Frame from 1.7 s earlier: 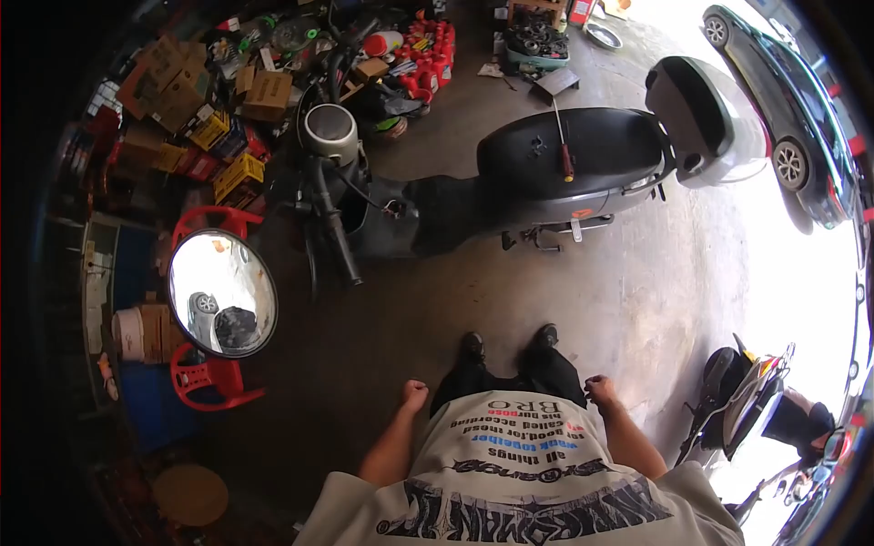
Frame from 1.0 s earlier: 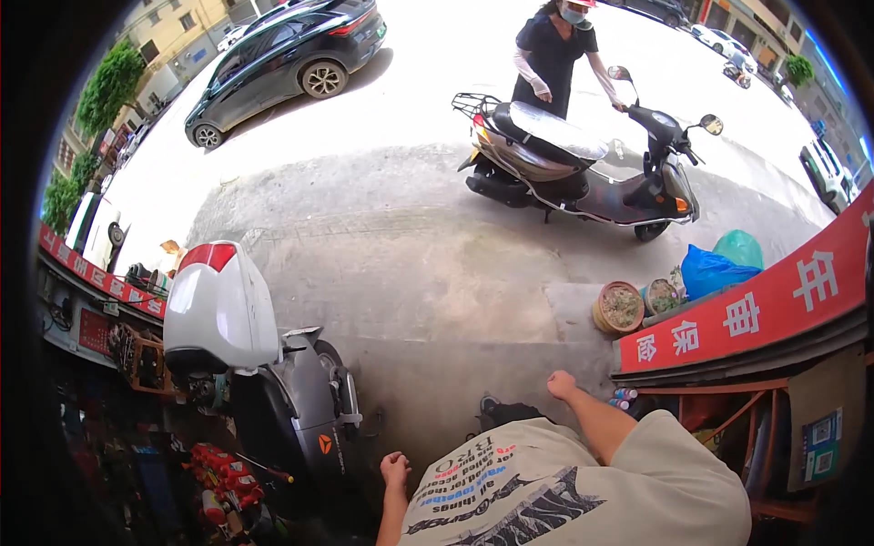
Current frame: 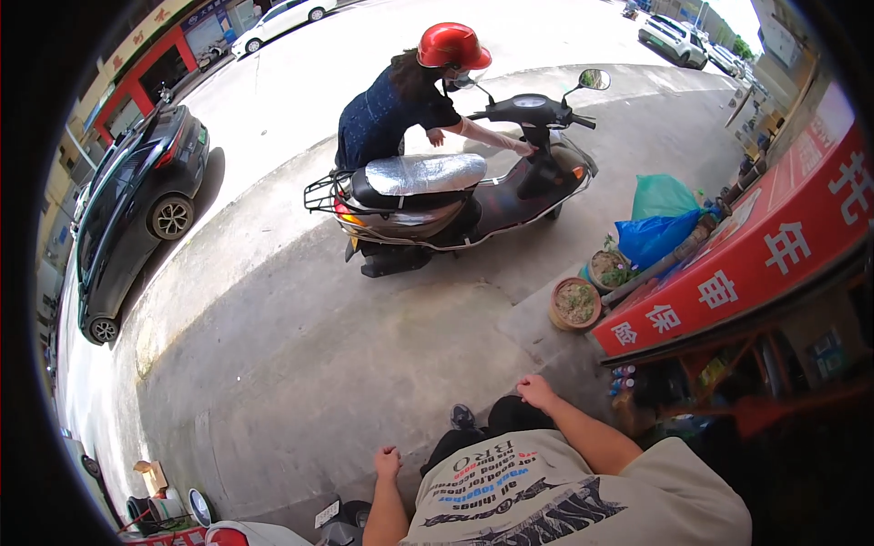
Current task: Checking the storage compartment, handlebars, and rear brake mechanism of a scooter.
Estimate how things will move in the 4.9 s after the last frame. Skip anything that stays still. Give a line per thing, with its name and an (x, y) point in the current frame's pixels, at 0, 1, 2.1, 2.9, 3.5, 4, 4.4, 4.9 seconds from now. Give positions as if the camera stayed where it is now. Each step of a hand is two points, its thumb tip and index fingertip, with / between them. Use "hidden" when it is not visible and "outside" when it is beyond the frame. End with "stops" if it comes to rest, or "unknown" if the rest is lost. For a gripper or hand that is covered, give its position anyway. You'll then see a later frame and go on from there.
left hand: (396, 450)/(395, 448) (425, 368)/(424, 369) (431, 299)/(430, 299) (465, 292)/(463, 292) (484, 303)/(482, 305) (477, 290)/(474, 293) stops
right hand: (520, 389)/(517, 389) (550, 318)/(547, 318) (569, 241)/(571, 241) (579, 142)/(586, 126) (583, 140)/(582, 132) stops

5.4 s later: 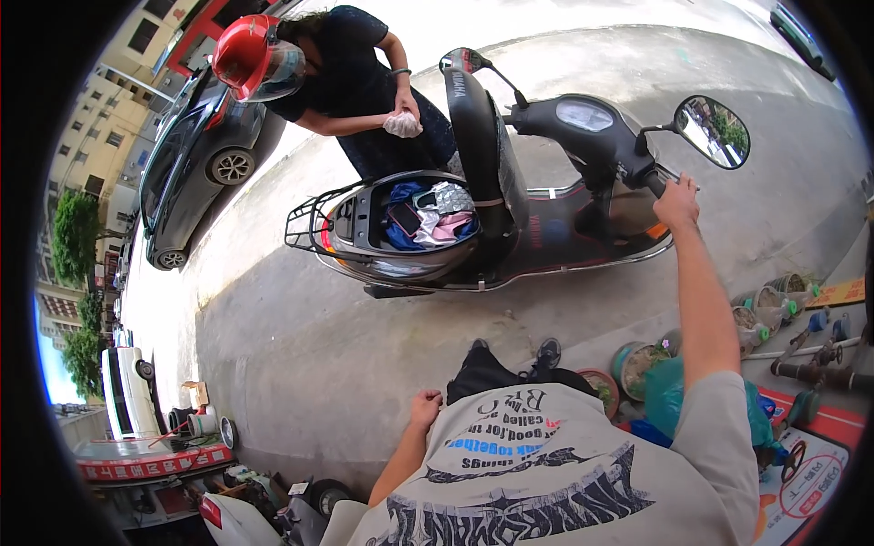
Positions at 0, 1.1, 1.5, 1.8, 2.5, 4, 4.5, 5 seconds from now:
left hand: (440, 395)/(439, 392) (451, 390)/(451, 388) (457, 401)/(460, 399) (460, 402)/(460, 401) (449, 412)/(450, 410) (441, 401)/(440, 398) stops
right hand: (665, 202)/(671, 187) (679, 189)/(679, 179) (681, 180)/(682, 173) (681, 184)/(682, 174) (670, 199)/(671, 183) (662, 206)/(666, 190) stops

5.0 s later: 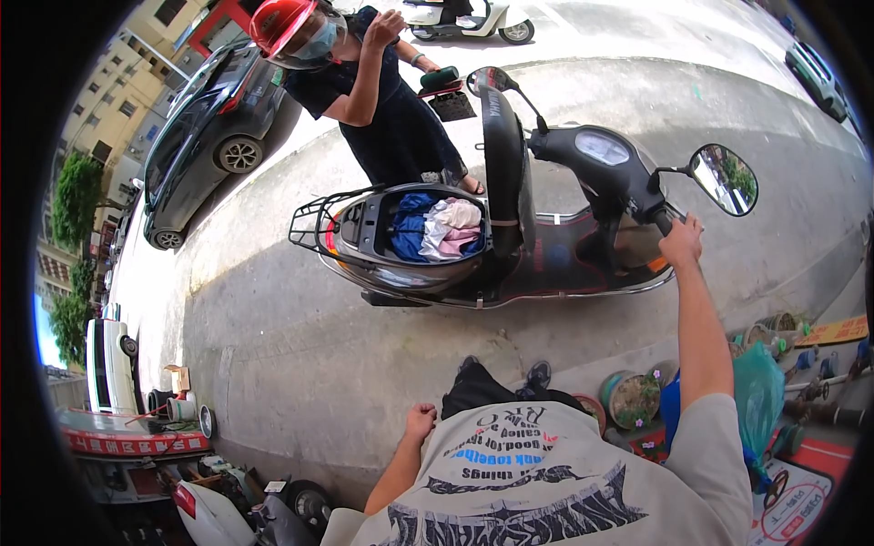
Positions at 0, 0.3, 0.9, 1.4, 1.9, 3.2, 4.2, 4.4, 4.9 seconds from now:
left hand: (435, 410)/(434, 407) (435, 408)/(434, 405) (438, 407)/(438, 406) (438, 403)/(438, 402) (439, 406)/(439, 405) (437, 408)/(436, 405) (430, 367)/(430, 365) (424, 349)/(425, 346) (406, 332)/(407, 331)

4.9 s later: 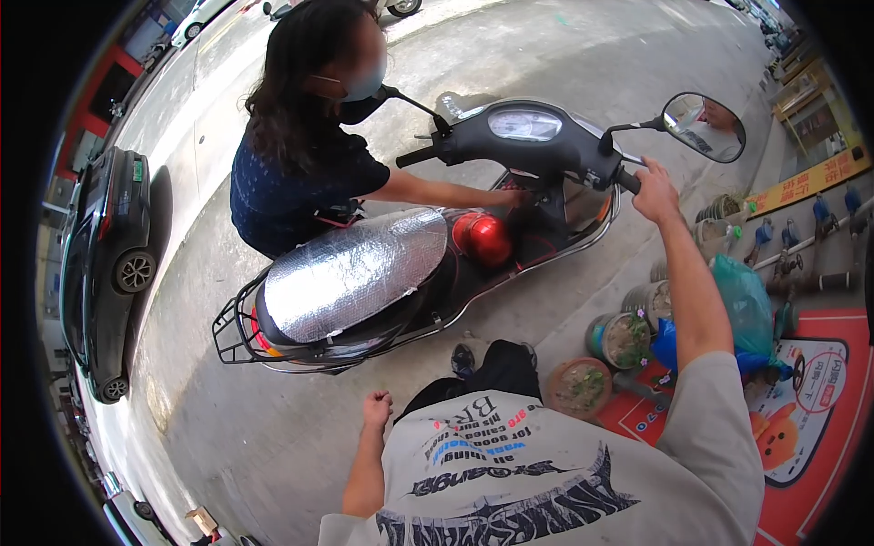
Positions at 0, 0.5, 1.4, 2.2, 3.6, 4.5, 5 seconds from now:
left hand: (388, 396)/(388, 393) (386, 390)/(385, 388) (384, 395)/(383, 393) (389, 395)/(387, 393) (495, 283)/(491, 274) (530, 202)/(533, 206) (538, 210)/(528, 212)

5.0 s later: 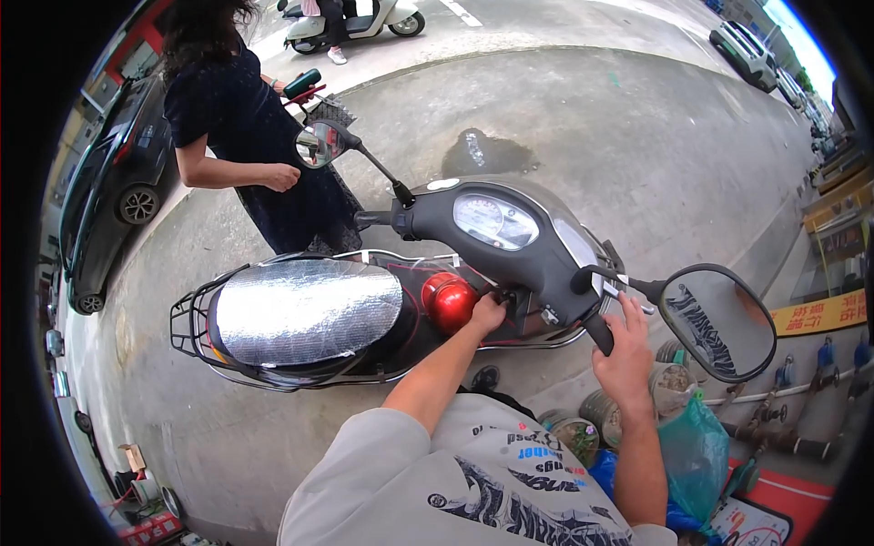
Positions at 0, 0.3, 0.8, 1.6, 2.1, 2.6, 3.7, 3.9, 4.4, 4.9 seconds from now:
black scooter handlebar with speedometer and brake levers: (494, 236) (497, 237) (499, 237) (502, 238) (504, 239) (508, 235) (516, 234) stops
left hand: (508, 300)/(499, 298) (445, 296)/(437, 283) (420, 240)/(397, 204) (416, 245)/(399, 206) (415, 244)/(401, 206) (411, 237)/(410, 199) (417, 221)/(416, 199) (415, 222)/(416, 200) (415, 218)/(419, 195) (415, 222)/(416, 207)
right hand: (607, 348)/(607, 320) (610, 347)/(608, 319) (608, 347)/(612, 322) (599, 335)/(616, 310) (599, 335)/(616, 314) (616, 332)/(634, 297) (594, 321)/(642, 295) stops

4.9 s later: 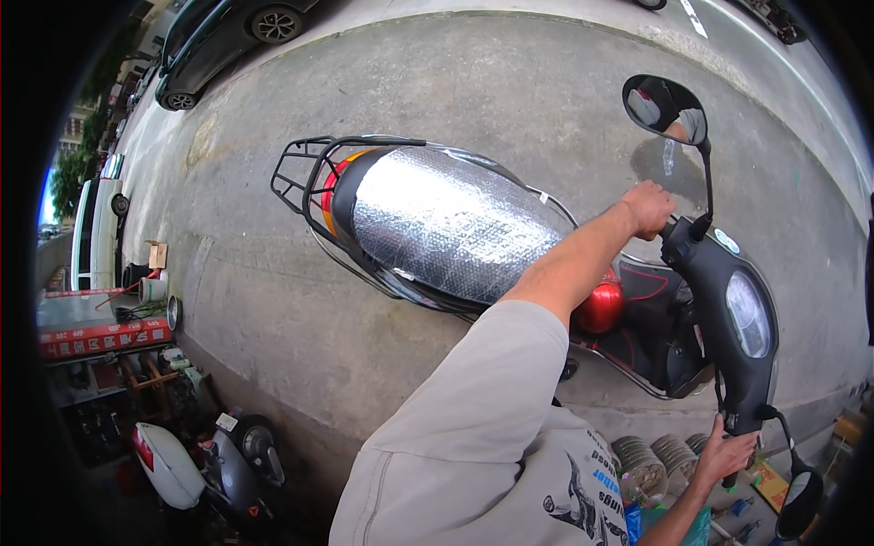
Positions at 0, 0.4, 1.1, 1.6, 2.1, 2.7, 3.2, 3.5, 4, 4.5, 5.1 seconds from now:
right hand: (724, 417)/(761, 429) (725, 417)/(761, 430) (725, 416)/(761, 430) (726, 414)/(760, 430) (726, 416)/(761, 429) (726, 416)/(761, 430) (727, 416)/(760, 431) (727, 415)/(761, 432) (726, 417)/(761, 430) (726, 420)/(760, 431) (738, 446)/(762, 429)

